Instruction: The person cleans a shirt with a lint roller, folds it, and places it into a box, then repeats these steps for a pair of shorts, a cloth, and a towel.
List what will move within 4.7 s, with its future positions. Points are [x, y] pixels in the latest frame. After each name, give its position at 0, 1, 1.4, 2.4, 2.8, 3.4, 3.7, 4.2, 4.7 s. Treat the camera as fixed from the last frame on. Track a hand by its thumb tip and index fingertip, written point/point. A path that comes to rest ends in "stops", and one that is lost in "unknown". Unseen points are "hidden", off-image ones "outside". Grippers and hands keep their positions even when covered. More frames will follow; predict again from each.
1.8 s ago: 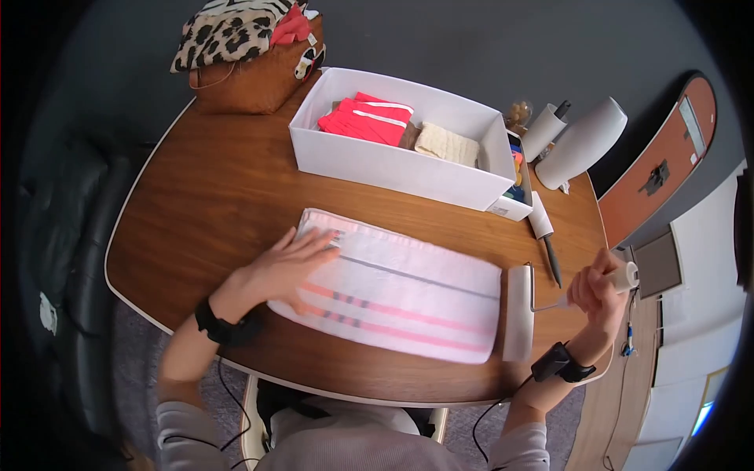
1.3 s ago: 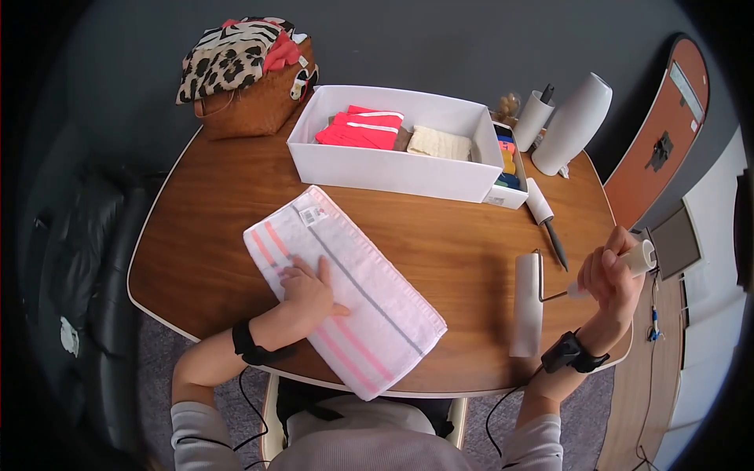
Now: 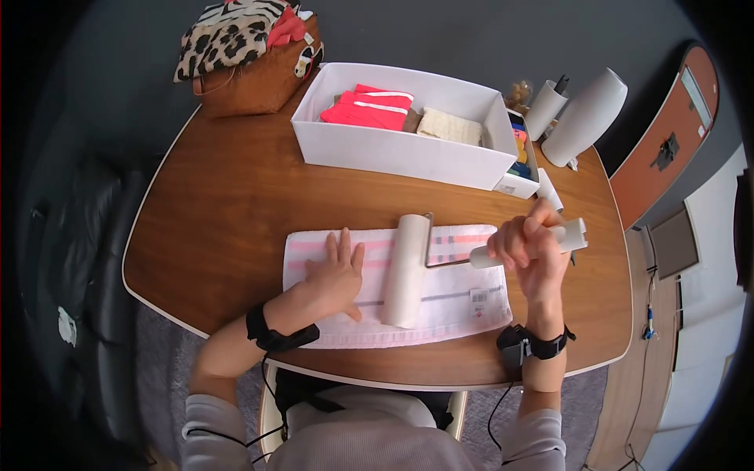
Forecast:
pink striped towel: [379, 288] [379, 288] [379, 288] [379, 288] [379, 288] [379, 288] [379, 288] [379, 288] [407, 276]
large white lint roller: [406, 271] [537, 279] [388, 260] [531, 266] [299, 286] [437, 290] [521, 301] [547, 313] [576, 305]
left hand: [356, 321]/[357, 245] [356, 302]/[370, 232] [357, 302]/[371, 232] [343, 282]/[358, 222] [296, 277]/[315, 220] [300, 285]/[311, 219] [300, 286]/[311, 218] [301, 284]/[311, 220] [316, 227]/[322, 207]
right hand: [532, 220]/[537, 237] [616, 210]/[617, 229] [511, 168]/[509, 193] [608, 187]/[610, 209] [345, 215]/[361, 234] [513, 224]/[519, 243] [558, 229]/[561, 250] [526, 230]/[529, 229] [500, 240]/[499, 236]

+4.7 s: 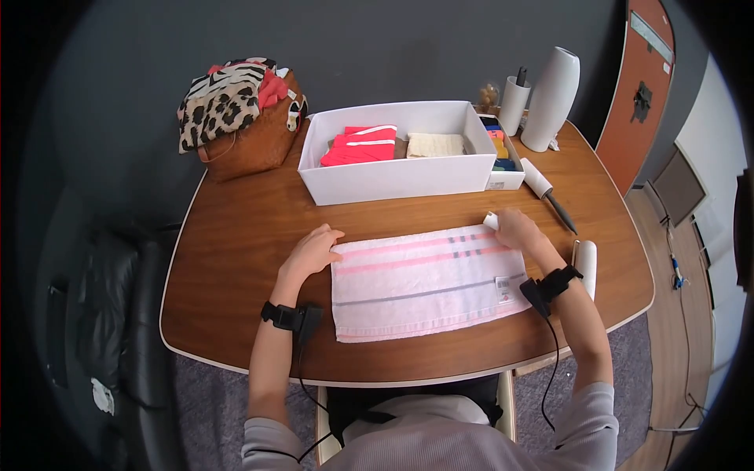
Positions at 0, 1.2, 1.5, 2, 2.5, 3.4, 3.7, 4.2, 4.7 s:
pink striped towel: [426, 283] [434, 270] [428, 260] [424, 259] [447, 263] [436, 276] stops
large white lint roller: [584, 266] [609, 288] [613, 264] [618, 258] [632, 253] [424, 247] [454, 242] [511, 238] [533, 233]
left hand: [338, 256]/[340, 238] [369, 314]/[373, 282] [468, 309]/[478, 277] [486, 244]/[490, 243] [506, 306]/[510, 290] [369, 311]/[377, 251] unknown
right hand: [500, 230]/[498, 227] [543, 261]/[544, 253] [546, 215]/[549, 206] [631, 201]/[639, 195] [652, 199]/[657, 197] [506, 176]/[513, 192] [517, 176]/[527, 191] [515, 189]/[529, 197] [627, 188]/[628, 206]

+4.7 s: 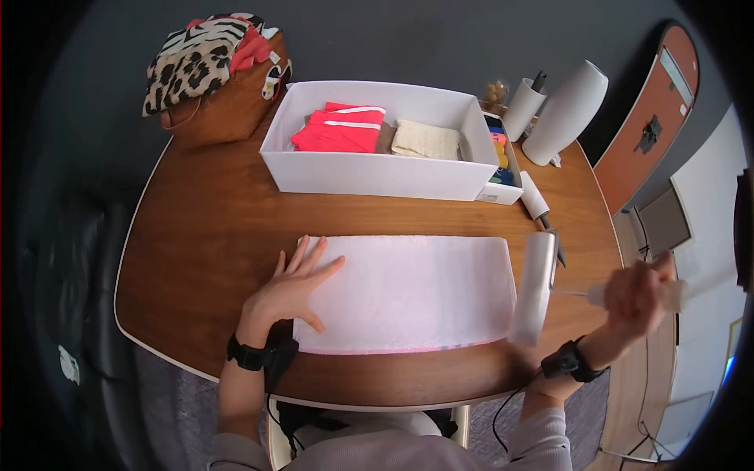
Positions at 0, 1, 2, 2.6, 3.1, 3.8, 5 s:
large white lint roller: [533, 288] [476, 272] [369, 315] [446, 308] [520, 305] [403, 314] [274, 296]
right hand: [655, 270]/[647, 286] [588, 198]/[587, 212] [560, 274]/[542, 290] [580, 255]/[572, 269] [594, 243]/[594, 262] [560, 218]/[557, 239] [402, 215]/[400, 234]

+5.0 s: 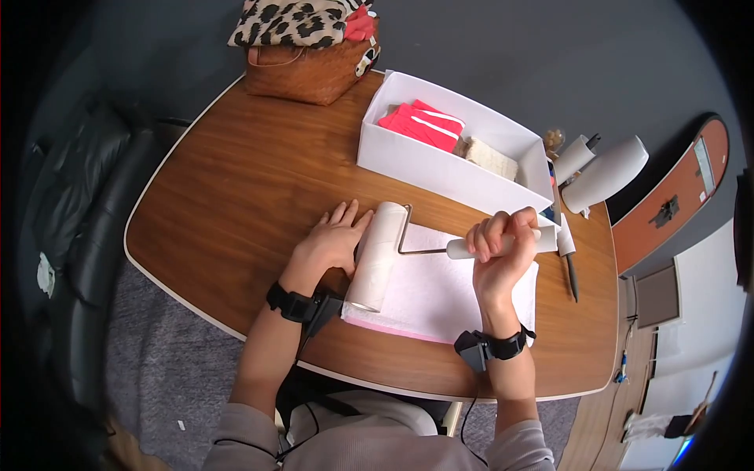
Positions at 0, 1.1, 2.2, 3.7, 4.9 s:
pink striped towel: [438, 285] [438, 285] [446, 291] [453, 291] [453, 291]
large white lint roller: [377, 257] [390, 260] [424, 275] [428, 283] [541, 325]
left hand: [349, 277]/[370, 209] [350, 281]/[374, 211] [405, 285]/[390, 237] [363, 273]/[362, 232] [359, 276]/[348, 240]
right hand: [524, 215]/[514, 229] [544, 235]/[529, 247] [569, 260]/[557, 275] [579, 268]/[565, 281] [644, 314]/[636, 321]

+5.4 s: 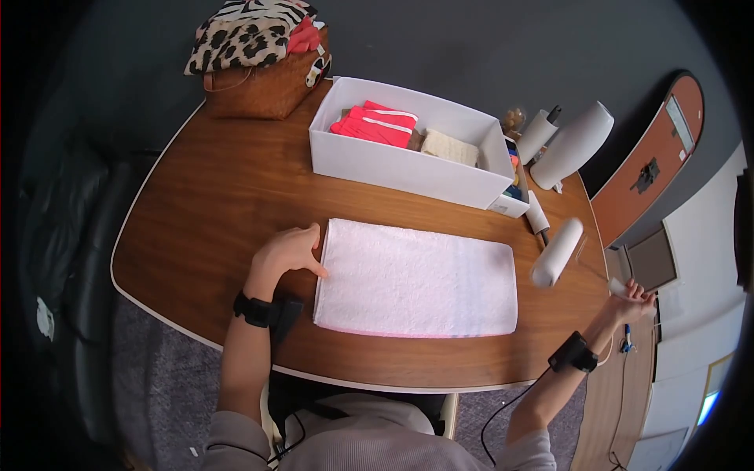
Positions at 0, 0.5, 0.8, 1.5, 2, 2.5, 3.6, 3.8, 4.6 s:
pink striped towel: [418, 281] [418, 281] [418, 281] [421, 284] [432, 225] [423, 287] [430, 306] [438, 312] [413, 275]
large white lint roller: [556, 252] [562, 199] [557, 208] [566, 214] stops
left hand: [324, 277]/[309, 246] [324, 279]/[309, 246] [323, 279]/[311, 244] [344, 237]/[344, 222] [354, 166]/[349, 157] [312, 344]/[323, 329] [314, 269]/[315, 243] [288, 280]/[281, 259] [325, 292]/[341, 239]
right hand: [655, 292]/[643, 294] [628, 244]/[620, 242] [599, 263]/[590, 265] [506, 254]/[508, 239] [524, 209]/[527, 208] [529, 345]/[525, 338] [554, 312]/[568, 296] [576, 335]/[588, 321] [566, 269]/[587, 265]

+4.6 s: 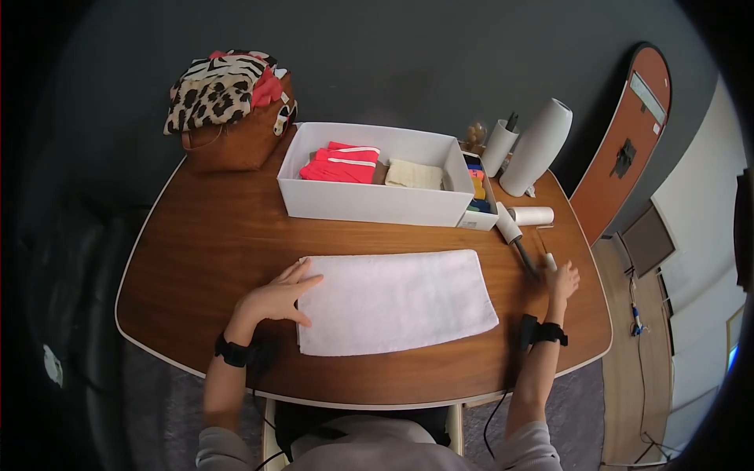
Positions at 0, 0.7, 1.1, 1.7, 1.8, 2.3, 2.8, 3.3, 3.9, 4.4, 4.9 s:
pink striped towel: [395, 303] [395, 303] [395, 303] [395, 303] [395, 303] [395, 303] [395, 303] [395, 303] [395, 303] [399, 298] [292, 269]
large white lint roller: [533, 215] [553, 197] [356, 257] [283, 284] [287, 281] [415, 276] [438, 273] [297, 288] [497, 294] [533, 312] [531, 320]
left hand: [308, 324]/[317, 274] [309, 320]/[317, 258] [309, 320]/[311, 253] [306, 318]/[307, 249] [307, 316]/[309, 252] [308, 320]/[312, 259] [309, 320]/[311, 255] [308, 320]/[305, 250] [311, 321]/[313, 254] [327, 270]/[316, 249] [200, 186]/[202, 164]
right hand: [547, 270]/[568, 261] [632, 273]/[624, 272] [516, 245]/[507, 251] [432, 224]/[428, 246] [424, 217]/[429, 244] [549, 203]/[543, 229] [582, 189]/[574, 213] [418, 208]/[419, 235] [581, 220]/[577, 242] [633, 257]/[620, 273] [620, 262]/[610, 281]

